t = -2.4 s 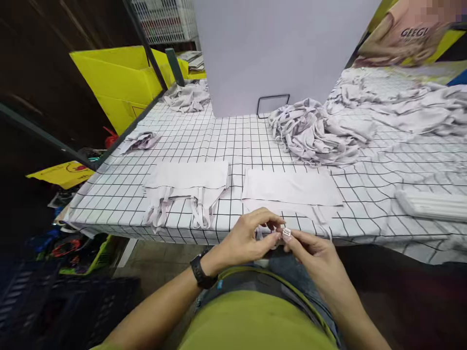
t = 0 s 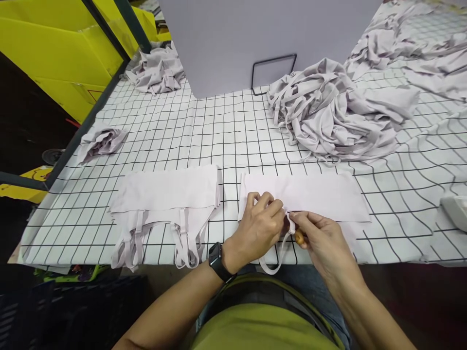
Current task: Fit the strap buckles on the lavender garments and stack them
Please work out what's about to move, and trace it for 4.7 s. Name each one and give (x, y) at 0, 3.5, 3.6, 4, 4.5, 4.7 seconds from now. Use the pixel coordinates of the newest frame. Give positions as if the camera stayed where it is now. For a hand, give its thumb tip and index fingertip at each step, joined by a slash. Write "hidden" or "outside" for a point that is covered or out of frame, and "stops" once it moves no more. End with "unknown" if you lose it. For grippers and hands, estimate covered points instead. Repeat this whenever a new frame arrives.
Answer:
lavender strappy garment: (303, 201) (305, 213) (303, 213) (302, 209) (304, 209) (314, 202)
left hand: (280, 217)/(279, 221) (245, 172)/(247, 171) (246, 174)/(249, 172) (249, 182)/(248, 182) (243, 181)/(244, 182) (241, 178)/(240, 179)

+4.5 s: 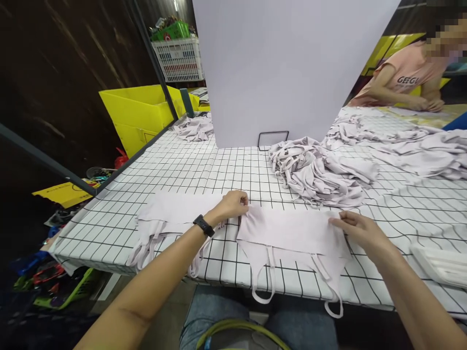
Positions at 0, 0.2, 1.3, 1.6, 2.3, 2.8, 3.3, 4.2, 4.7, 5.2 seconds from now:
lavender strappy garment: (290, 236) (295, 228) (233, 172) (70, 305) (180, 218) (180, 213) stops
lavender strappy garment: hidden hidden hidden hidden hidden hidden (303, 175) (283, 269) (296, 238) (287, 250)
left hand: (245, 209)/(245, 210) (243, 205)/(243, 206) (120, 127)/(123, 111) outside (145, 199)/(152, 193) (159, 192)/(164, 189) (243, 207)/(249, 207) (290, 224)/(281, 222) (262, 202)/(255, 204) (280, 203)/(275, 203)
right hand: (328, 217)/(335, 223) (336, 217)/(345, 219) unknown

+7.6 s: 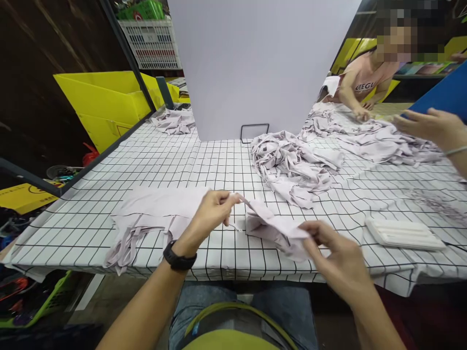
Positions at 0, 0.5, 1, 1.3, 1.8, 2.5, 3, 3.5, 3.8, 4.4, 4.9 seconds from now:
lavender strappy garment: (277, 230) (259, 242) (274, 229) (265, 235) (270, 242) (265, 238) (284, 224) (310, 226) (347, 222) (322, 211) (310, 186)
left hand: (243, 198)/(240, 211) (232, 216)/(235, 211) (241, 198)/(238, 205) (231, 201)/(232, 196) (265, 233)/(263, 238) (281, 211)/(272, 214) (254, 188)/(269, 212) (306, 201)/(295, 215) (338, 171)/(315, 189) (335, 169)/(316, 174) (258, 127)/(245, 132)
right hand: (298, 240)/(293, 234) (268, 227)/(279, 238) (286, 207)/(284, 208) (287, 217)/(287, 225) (299, 251)/(304, 262) (265, 230)/(272, 236) (296, 202)/(287, 203) (331, 199)/(314, 201) (372, 190)/(350, 176) (329, 174)/(305, 167) (370, 208)/(352, 208)

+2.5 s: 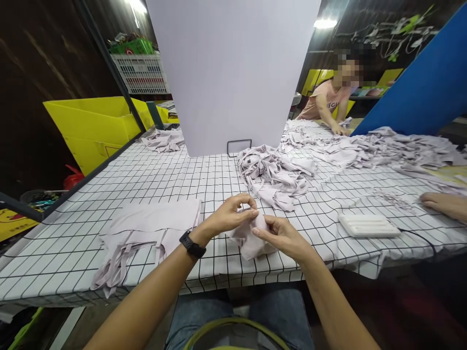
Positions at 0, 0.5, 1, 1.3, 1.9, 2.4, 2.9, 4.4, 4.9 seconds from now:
lavender strappy garment: (252, 238) (265, 222) (283, 219) (305, 211) (289, 206) (282, 188) (264, 197) (298, 171) (440, 136)
left hand: (263, 212)/(257, 216) (238, 194)/(253, 214) (276, 199)/(271, 211) (289, 173)/(278, 188) (293, 173)/(283, 178) (237, 144)/(227, 148) (225, 158)/(221, 158) (232, 135)/(237, 139) (245, 80)/(262, 72)
right hand: (251, 230)/(258, 236) (271, 201)/(267, 204) (295, 196)/(286, 200) (319, 186)/(308, 177) (288, 176)/(275, 173) (328, 202)/(319, 205) (307, 204)/(307, 211) (367, 171)/(369, 174) unknown

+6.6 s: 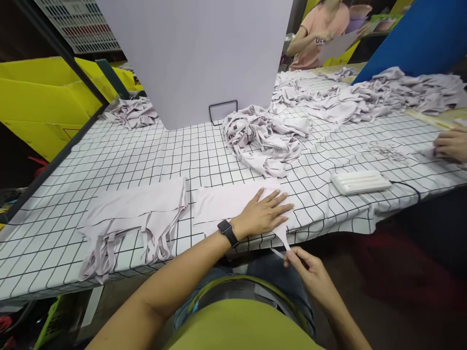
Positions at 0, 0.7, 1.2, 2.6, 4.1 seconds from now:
left hand: (288, 219)/(293, 206) (285, 217)/(291, 203) (284, 216)/(291, 204) (267, 239)/(266, 243) (264, 208)/(262, 217)
right hand: (286, 250)/(286, 265) (369, 337)/(350, 326) (380, 312)/(357, 306) (273, 246)/(268, 255) (267, 200)/(271, 212)

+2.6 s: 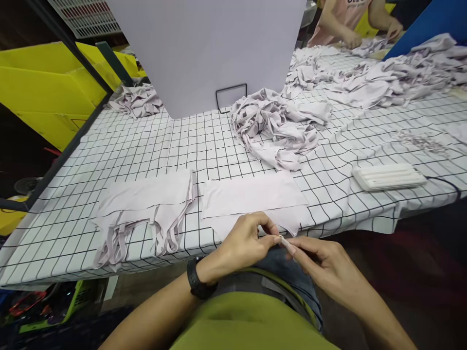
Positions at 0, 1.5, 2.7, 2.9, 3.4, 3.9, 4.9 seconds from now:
lavender strappy garment: (253, 199) (242, 194) (245, 196) (260, 197) (256, 204) (251, 208) (247, 207)
left hand: (279, 238)/(278, 242) (275, 204)/(273, 213) (275, 210)/(272, 215) (257, 215)/(260, 210) (238, 232)/(236, 224) (238, 232)/(235, 223) (251, 248)/(256, 252)
right hand: (286, 246)/(280, 254) (280, 196)/(283, 208) (280, 208)/(283, 220) (287, 235)/(290, 238) (225, 254)/(228, 257) (282, 327)/(276, 318) (255, 248)/(254, 256)

